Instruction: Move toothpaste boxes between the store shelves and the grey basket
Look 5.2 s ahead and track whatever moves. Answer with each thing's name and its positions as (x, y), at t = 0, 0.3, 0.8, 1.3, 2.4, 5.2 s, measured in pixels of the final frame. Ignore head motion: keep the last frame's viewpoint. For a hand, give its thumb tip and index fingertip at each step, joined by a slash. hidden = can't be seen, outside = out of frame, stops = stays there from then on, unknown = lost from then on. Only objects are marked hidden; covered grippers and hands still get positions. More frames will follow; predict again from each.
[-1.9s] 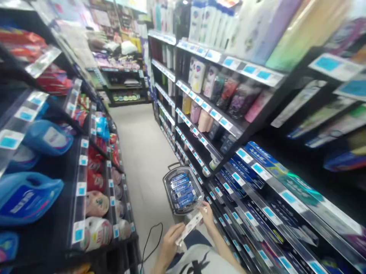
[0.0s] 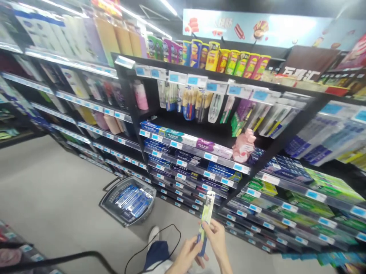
green and blue toothbrush pack: (206, 221) (177, 188) (163, 126) (158, 97) (171, 96) (171, 96)
left hand: (202, 240)/(206, 242) (173, 202)/(176, 208) (147, 184)/(150, 191) (144, 183)/(147, 189) (141, 196)/(145, 197) unknown
right hand: (202, 222)/(200, 223) (173, 189)/(172, 190) (155, 126)/(158, 126) (146, 97)/(152, 97) (157, 107)/(163, 101) unknown

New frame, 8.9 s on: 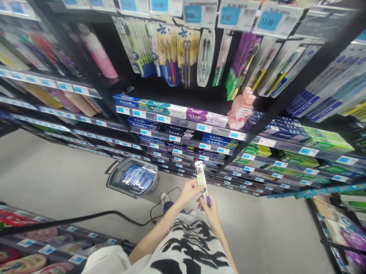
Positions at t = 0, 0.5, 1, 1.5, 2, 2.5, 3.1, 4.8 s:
green and blue toothbrush pack: (202, 183) (187, 175) (169, 129) (144, 64) (139, 47) (139, 48) (139, 52) (139, 52)
left hand: (205, 186)/(197, 191) (188, 177)/(182, 180) (161, 157)/(162, 166) (139, 165)/(144, 171) (140, 161)/(143, 160) (140, 165)/(145, 165) (140, 171)/(143, 174) (150, 179)/(151, 181)
right hand: (201, 196)/(200, 195) (189, 184)/(187, 187) unknown

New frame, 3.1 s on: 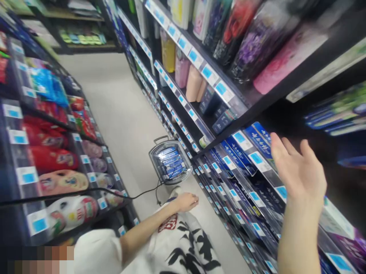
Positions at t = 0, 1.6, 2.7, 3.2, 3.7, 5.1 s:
green and blue toothbrush pack: hidden (180, 172) (183, 173) (191, 219) outside (318, 173)
left hand: (198, 203)/(197, 205) (181, 176)/(179, 177) (181, 184)/(184, 182) (189, 210)/(188, 206) (206, 254)/(201, 244) (188, 207)/(189, 205)

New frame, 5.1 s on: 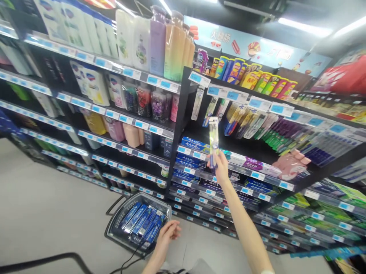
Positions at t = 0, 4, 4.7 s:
green and blue toothbrush pack: (213, 142) (211, 110) (211, 110)
left hand: (176, 221)/(178, 223) (212, 267)/(216, 260) (153, 264)/(155, 266)

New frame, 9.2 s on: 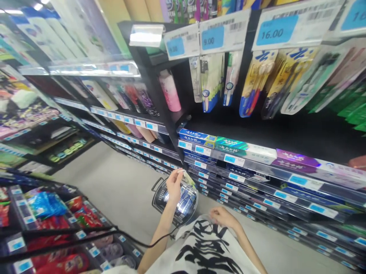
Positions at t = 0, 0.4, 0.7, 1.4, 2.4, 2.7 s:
green and blue toothbrush pack: (188, 180) (201, 188) (206, 188) (208, 184) (202, 97) (198, 96)
left hand: (182, 172)/(181, 170) (187, 174)/(186, 173) (190, 175)/(189, 176) (191, 176)/(190, 174) (197, 194)/(197, 195) (195, 195)/(195, 196)
right hand: (209, 213)/(210, 218) (211, 198)/(209, 195) (217, 194)/(223, 199) (214, 197)/(213, 192) (207, 116)/(204, 112) (204, 116)/(201, 113)

